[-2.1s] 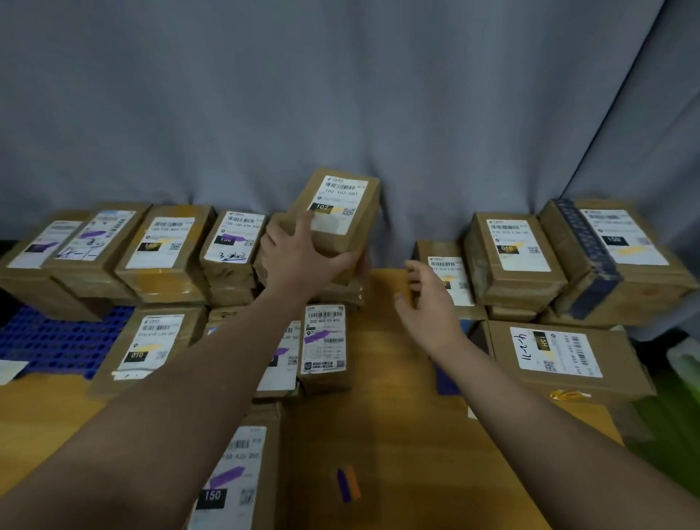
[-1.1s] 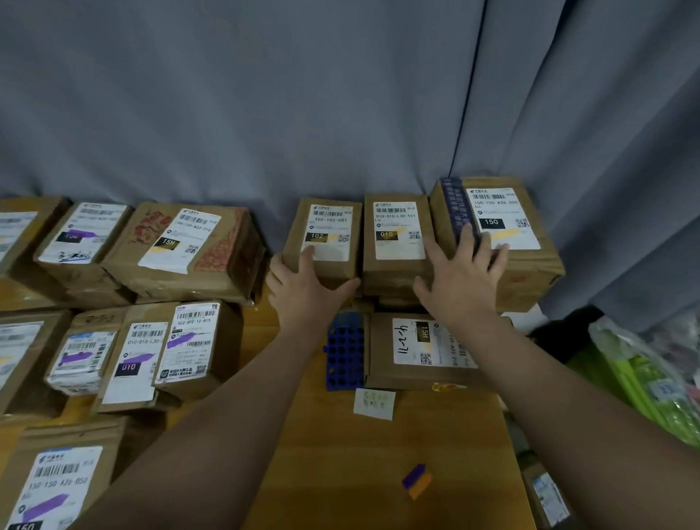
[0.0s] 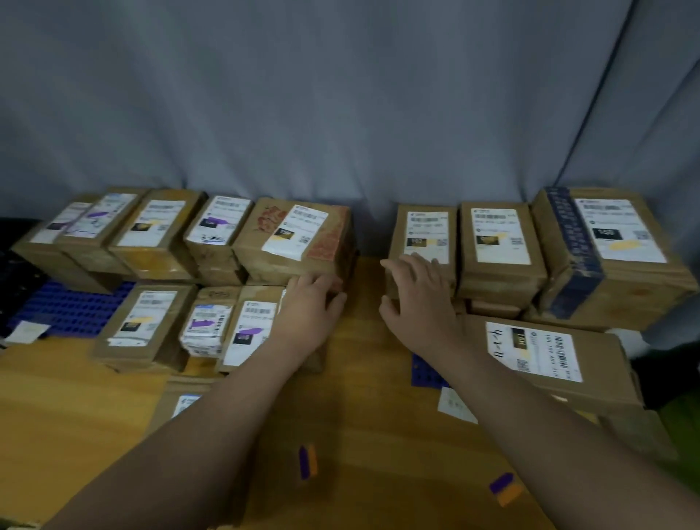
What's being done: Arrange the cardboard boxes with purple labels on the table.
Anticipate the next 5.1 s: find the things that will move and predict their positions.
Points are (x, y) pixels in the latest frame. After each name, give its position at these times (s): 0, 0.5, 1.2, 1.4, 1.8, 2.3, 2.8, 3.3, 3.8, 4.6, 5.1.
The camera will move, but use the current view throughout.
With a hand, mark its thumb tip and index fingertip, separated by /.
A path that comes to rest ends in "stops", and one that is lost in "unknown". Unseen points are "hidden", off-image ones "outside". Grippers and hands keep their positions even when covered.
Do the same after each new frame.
large cardboard box with red print: (295, 238) (295, 238) (295, 224) (311, 221) (343, 195) (500, 181) (617, 215) (589, 194) stops
large box with purple-marked 150 label: (180, 404) (180, 404) (180, 404) (180, 404) (180, 404) (180, 404) (180, 404) (180, 404) (180, 404) (180, 404) (176, 453)
left hand: (342, 291)/(340, 279) (242, 275)/(237, 251) (239, 259)/(239, 239) (246, 260)/(246, 238) (273, 224)/(242, 205) (491, 187)/(471, 169) (627, 235)/(605, 228) (646, 236)/(625, 201) (553, 275)/(534, 255) (198, 315)/(204, 306) (180, 390)/(170, 372)
right hand: (384, 294)/(384, 260) (305, 256)/(332, 260) (317, 239)/(347, 237) (325, 239)/(360, 234) (346, 254)/(391, 236) (630, 225)/(612, 219) outside outside (614, 289)/(682, 293) (264, 324)/(304, 303) (235, 375)/(274, 370)

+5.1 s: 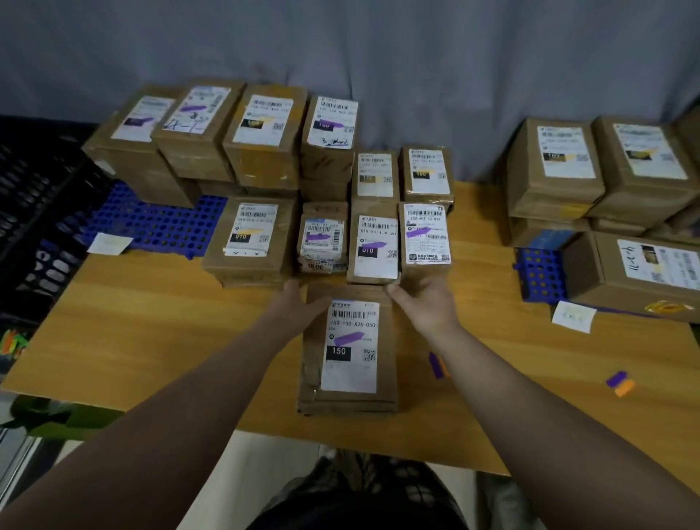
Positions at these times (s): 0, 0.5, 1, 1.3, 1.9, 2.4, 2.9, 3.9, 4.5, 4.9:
large box with purple-marked 150 label: (350, 350) (341, 329) (285, 246) (229, 163) (10, 8) (89, 80) (103, 79) (109, 82) stops
left hand: (331, 296)/(302, 281) (319, 275)/(300, 286) (241, 194)/(245, 190) (196, 157)/(164, 98) outside (40, 60)/(67, 89) (21, 59)/(75, 91) (175, 147)/(171, 160) (276, 171)/(266, 145) (286, 181)/(271, 149)
right hand: (390, 281)/(418, 279) (369, 272)/(377, 281) (331, 189)/(336, 205) (263, 137)/(278, 127) (62, 37)/(90, 31) (176, 137)/(184, 126) (195, 142)/(198, 114) (267, 164)/(264, 159) (346, 206)/(369, 197) (337, 246)/(376, 211)

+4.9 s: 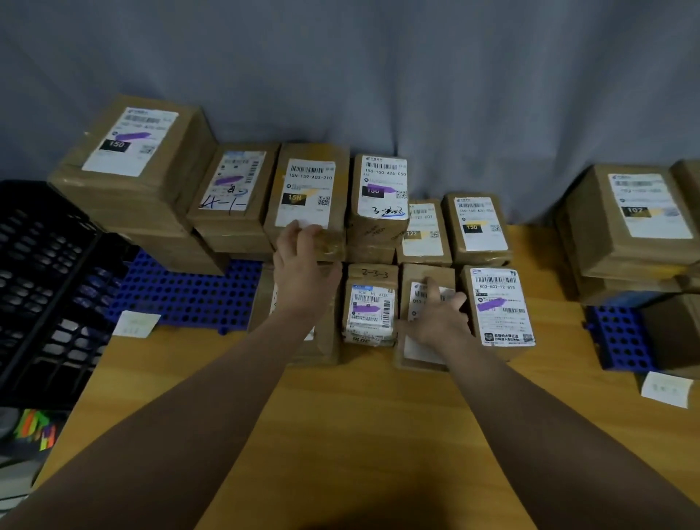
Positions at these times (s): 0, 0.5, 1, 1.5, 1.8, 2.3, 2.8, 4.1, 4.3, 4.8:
narrow box with purple-marked 010 label: (427, 317) (458, 246) (120, 87) outside (67, 164) (105, 184) (106, 183) (56, 203) stops
left hand: (337, 262)/(317, 227) (383, 261)/(361, 227) (154, 199)/(81, 95) outside (42, 178)/(63, 184) (108, 226)/(105, 181) (83, 212)/(99, 185) (281, 252)/(266, 241) (265, 259)/(254, 240) (245, 216)/(248, 208)
right hand: (391, 322)/(429, 276) (416, 257)/(494, 196) (91, 142)/(194, 36) (51, 178)/(60, 142) (90, 191)/(93, 155) (84, 190)/(110, 165) (120, 206)/(113, 165) (333, 224)/(361, 238) (313, 204)/(349, 239) (334, 216)/(325, 233)

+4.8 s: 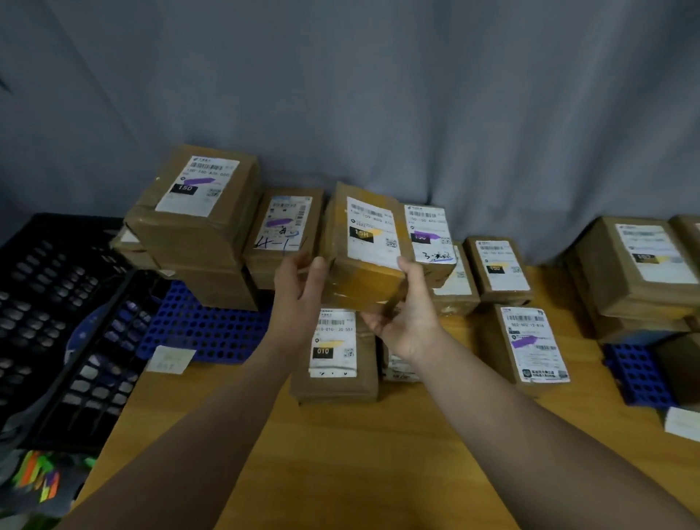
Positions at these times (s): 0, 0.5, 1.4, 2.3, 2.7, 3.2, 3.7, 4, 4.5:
box with yellow tape and 15H label: (366, 247) (508, 207) outside outside outside stops
small box covered by purple-marked white label: (527, 345) (527, 345) (527, 345) (527, 345) (527, 345) (527, 345) (523, 345) (516, 346) (506, 337)
left hand: (320, 259)/(313, 250) (488, 254)/(477, 225) outside outside outside (597, 345)/(570, 319) (477, 352)/(462, 327) (443, 358)/(431, 335) (443, 371)/(420, 348)
right hand: (393, 259)/(380, 274) (528, 257)/(510, 254) outside outside outside (661, 337)/(651, 300) (506, 375)/(530, 336) (503, 371)/(529, 341) (523, 390)/(555, 335)

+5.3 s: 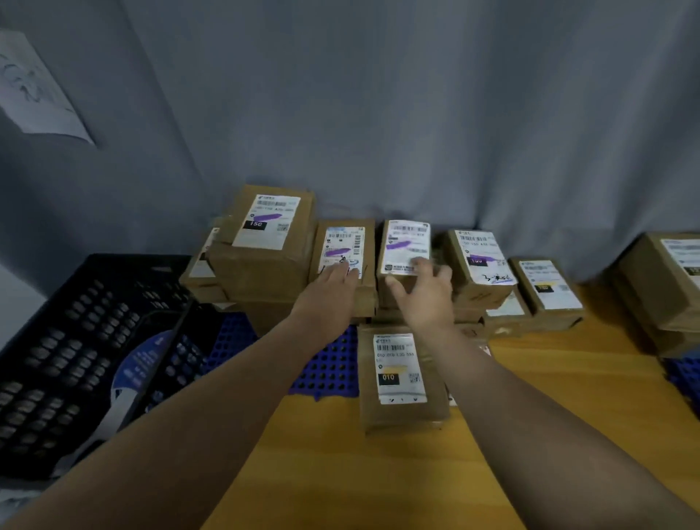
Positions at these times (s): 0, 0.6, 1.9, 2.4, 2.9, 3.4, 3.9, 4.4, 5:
small box covered by purple-marked white label: (405, 257) (402, 252) (140, 284) (218, 350) (219, 340) (211, 332) (207, 343) stops
wide box with yellow-marked 010 label and green lettering: (400, 375) (400, 375) (400, 375) (400, 375) (400, 375) (400, 375) (397, 375) (396, 392) (520, 318)
left hand: (341, 299)/(355, 261) (339, 294)/(357, 267) (86, 303)/(117, 298) (189, 346)/(201, 359) (191, 346)/(176, 350) (215, 334)/(200, 322) (378, 357)/(339, 354) (396, 415)/(367, 411) (522, 377)/(470, 336)
right hand: (391, 274)/(415, 257) (377, 265)/(418, 248) (189, 268)/(183, 259) (259, 345)/(256, 339) (266, 348)/(262, 345) (287, 353)/(281, 352) (429, 368)/(423, 366) (469, 414)/(463, 407) (536, 357)/(570, 334)

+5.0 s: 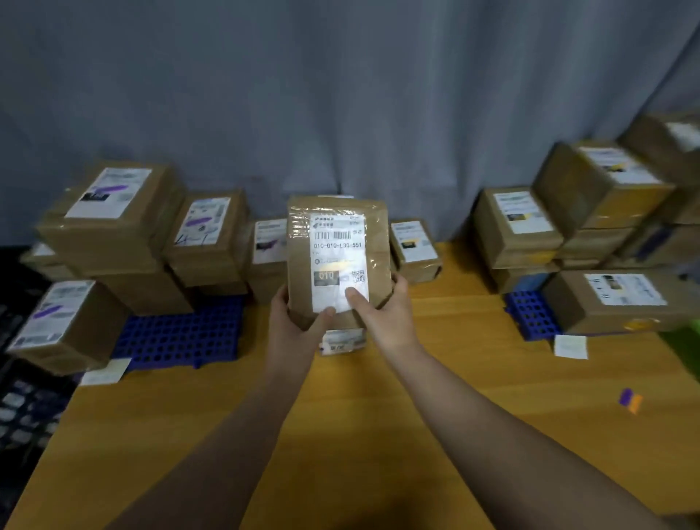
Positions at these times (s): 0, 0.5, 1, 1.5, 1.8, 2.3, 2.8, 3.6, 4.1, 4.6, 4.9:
wide box with yellow-marked 010 label and green lettering: (339, 260) (599, 154) outside outside outside outside hidden hidden hidden hidden hidden
small box with purple-marked 150 label and handwritten 3: (337, 226) (337, 226) (337, 226) (337, 226) (337, 226) (337, 226) (337, 226) (337, 220) (322, 210) (119, 178) outside
left hand: (332, 307)/(296, 279) (540, 206)/(502, 177) outside outside outside (619, 154)/(592, 144) (362, 245)/(350, 236) (278, 274)/(269, 266) (198, 265)/(196, 258) (25, 230)/(51, 219) outside
right hand: (346, 289)/(378, 268) (589, 204)/(615, 189) outside outside outside outside (420, 227)/(421, 193) (308, 240)/(338, 217) (298, 235)/(330, 215) (69, 222)/(123, 187) outside

